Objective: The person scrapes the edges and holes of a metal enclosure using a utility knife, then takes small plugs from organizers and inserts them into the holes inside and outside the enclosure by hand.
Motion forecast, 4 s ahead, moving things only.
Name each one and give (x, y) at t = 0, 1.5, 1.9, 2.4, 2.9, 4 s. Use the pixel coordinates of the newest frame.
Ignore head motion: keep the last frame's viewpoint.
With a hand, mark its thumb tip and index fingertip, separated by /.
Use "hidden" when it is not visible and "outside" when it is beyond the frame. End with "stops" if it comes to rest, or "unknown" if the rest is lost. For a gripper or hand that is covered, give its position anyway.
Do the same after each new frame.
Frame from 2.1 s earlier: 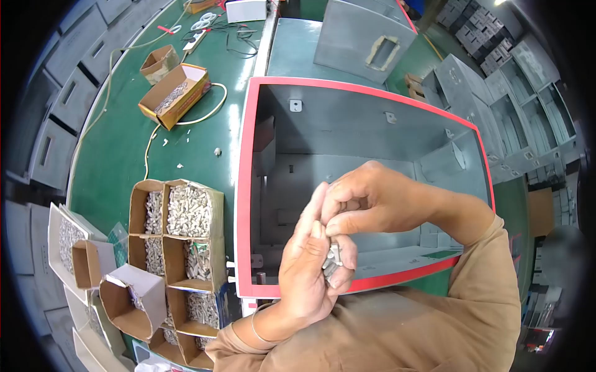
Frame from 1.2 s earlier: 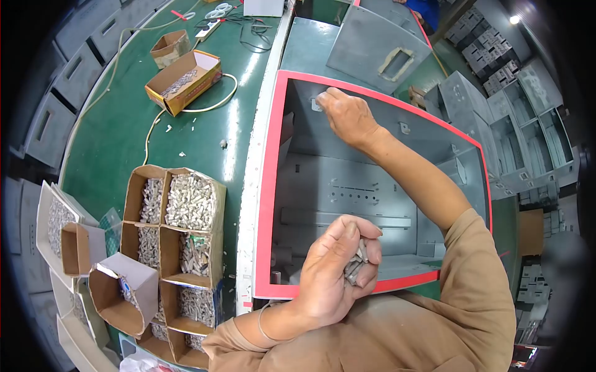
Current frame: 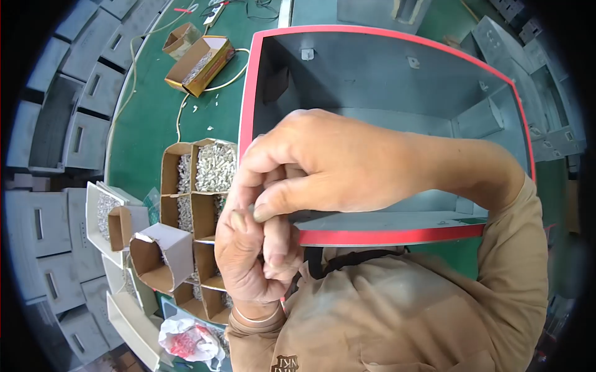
handful of small gray plugs: hidden (204, 241) (207, 249) (312, 224) (374, 225) (422, 233)
left hand: (219, 214)/(267, 161) (182, 227)/(188, 197) (195, 226)/(198, 180) (297, 176)/(337, 147) (356, 180)/(378, 212) (422, 204)/(427, 223)
right hand: (269, 210)/(259, 206) (279, 205)/(282, 203) (274, 201)/(290, 185) (335, 193)/(327, 185) (488, 182)/(488, 183) (521, 203)/(518, 201)

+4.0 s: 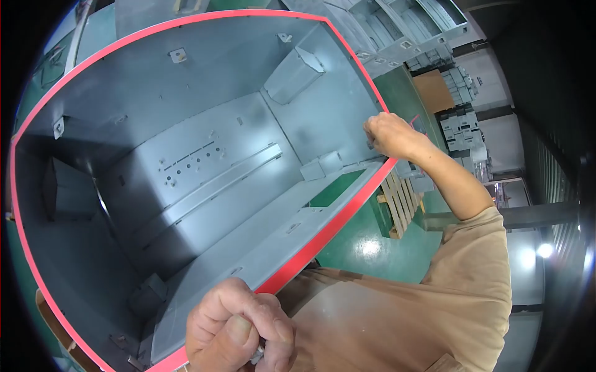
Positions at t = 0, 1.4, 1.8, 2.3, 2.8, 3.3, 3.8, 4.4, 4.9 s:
handful of small gray plugs: (257, 353) (282, 314) (314, 273) (353, 242) (386, 224) (405, 217) (374, 239) (259, 358) (206, 362)
left hand: (230, 310)/(257, 324) (266, 282)/(289, 232) (289, 240)/(306, 203) (331, 203)/(344, 175) (369, 191)/(378, 179) (395, 187)/(398, 184) (369, 215)/(378, 214) (242, 334)/(261, 335) (184, 345)/(193, 344)
right hand: (380, 138)/(376, 138) (378, 141)/(367, 135) (352, 195)/(356, 175) (366, 208)/(374, 196) (394, 202)/(400, 197) (414, 206)/(419, 196) (382, 225)/(387, 222) (321, 322)/(310, 328) (366, 112)/(353, 109)

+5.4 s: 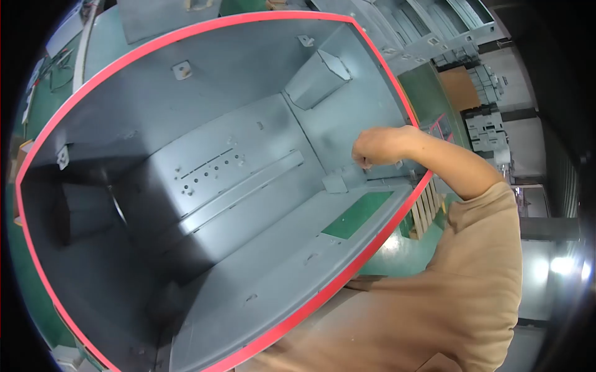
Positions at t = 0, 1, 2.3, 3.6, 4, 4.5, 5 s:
left hand: (187, 316)/(194, 315) (191, 308)/(198, 305) (187, 330)/(190, 322) outside outside outside unknown
right hand: (369, 164)/(369, 164) (377, 170)/(376, 173) (386, 167)/(380, 166) outside outside outside unknown

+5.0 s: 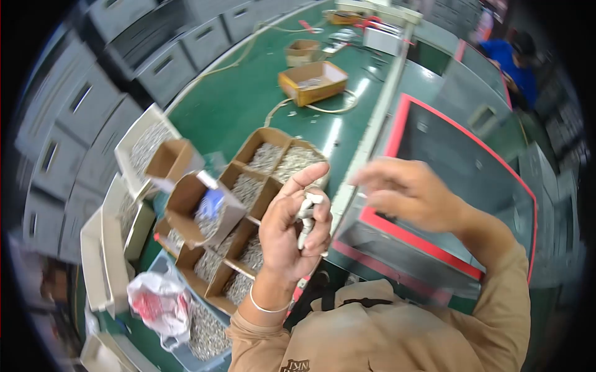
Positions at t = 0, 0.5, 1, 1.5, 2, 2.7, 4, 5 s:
handful of long white plugs: (306, 214) (402, 193) (411, 185) (414, 181) (415, 179) (398, 191) (409, 178) (404, 184)
long white plug: hidden hidden hidden hidden hidden (393, 174) (364, 219) (363, 220)
left hand: (301, 196)/(321, 169) (399, 171)/(413, 168) (402, 171)/(408, 180) (410, 179)/(408, 174) (409, 176)/(410, 174) (394, 158)/(383, 158) (390, 161)/(405, 166) (398, 171)/(407, 159)
right hand: (372, 196)/(365, 194) (444, 172)/(438, 172) (387, 215)/(384, 216) (360, 224)/(354, 226) (355, 224)/(354, 227) (420, 165)/(408, 170) (369, 216)/(365, 221) (392, 177)/(388, 177)

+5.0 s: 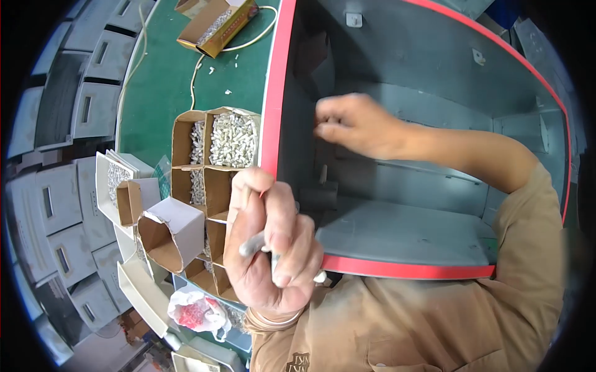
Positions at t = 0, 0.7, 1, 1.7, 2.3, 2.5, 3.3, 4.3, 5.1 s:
handful of long white plugs: (261, 248) (425, 290) (404, 283) hidden hidden hidden hidden hidden hidden
white tube plug: hidden (514, 181) (504, 194) (497, 201) hidden hidden hidden (496, 204) (497, 202)
left hand: (251, 210)/(265, 172) (447, 235)/(459, 205) (401, 243)/(402, 244) (376, 267)/(391, 262) (392, 246)/(411, 242) (388, 260)/(414, 255) (375, 264)/(383, 260) (391, 276)/(392, 292) (395, 283)/(411, 265)
right hand: (319, 133)/(317, 130) (527, 174)/(518, 170) (505, 186)/(504, 185) (499, 200)/(499, 202) (496, 206)/(499, 207) (495, 205)/(498, 208) (490, 209)/(495, 211) (495, 206)/(499, 209) (502, 205)/(497, 205)

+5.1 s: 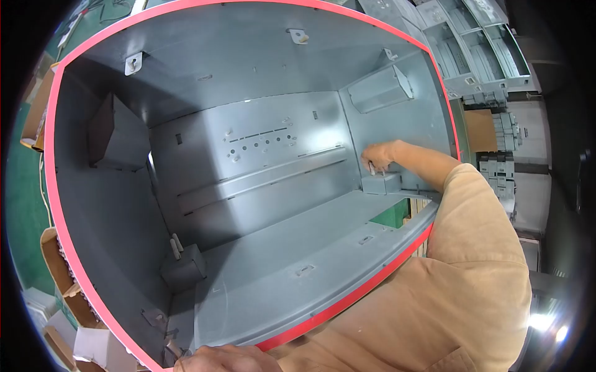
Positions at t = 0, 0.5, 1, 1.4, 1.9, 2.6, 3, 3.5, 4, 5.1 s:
handful of long white plugs: hidden hidden (222, 370) (201, 364) (203, 347) hidden hidden hidden hidden (234, 347)
white tube plug: (372, 167) (395, 124) (453, 96) hidden hidden hidden hidden hidden hidden hidden
long white plug: hidden hidden outside outside (315, 198) (383, 168) stops
left hand: outside outside (170, 319)/(195, 334) (139, 326)/(150, 341) (145, 336)/(150, 327) (164, 349)/(177, 362) (156, 363)/outside outside outside (162, 350)/(183, 282)
right hand: (378, 168)/(373, 170) (397, 125)/(395, 123) (459, 92)/(449, 85) (340, 260)/(307, 268) (331, 195)/(307, 199) (387, 167)/(384, 168) (387, 165)/(386, 169) (383, 171)/(385, 170) (377, 164)/(380, 161) (358, 148)/(353, 136)

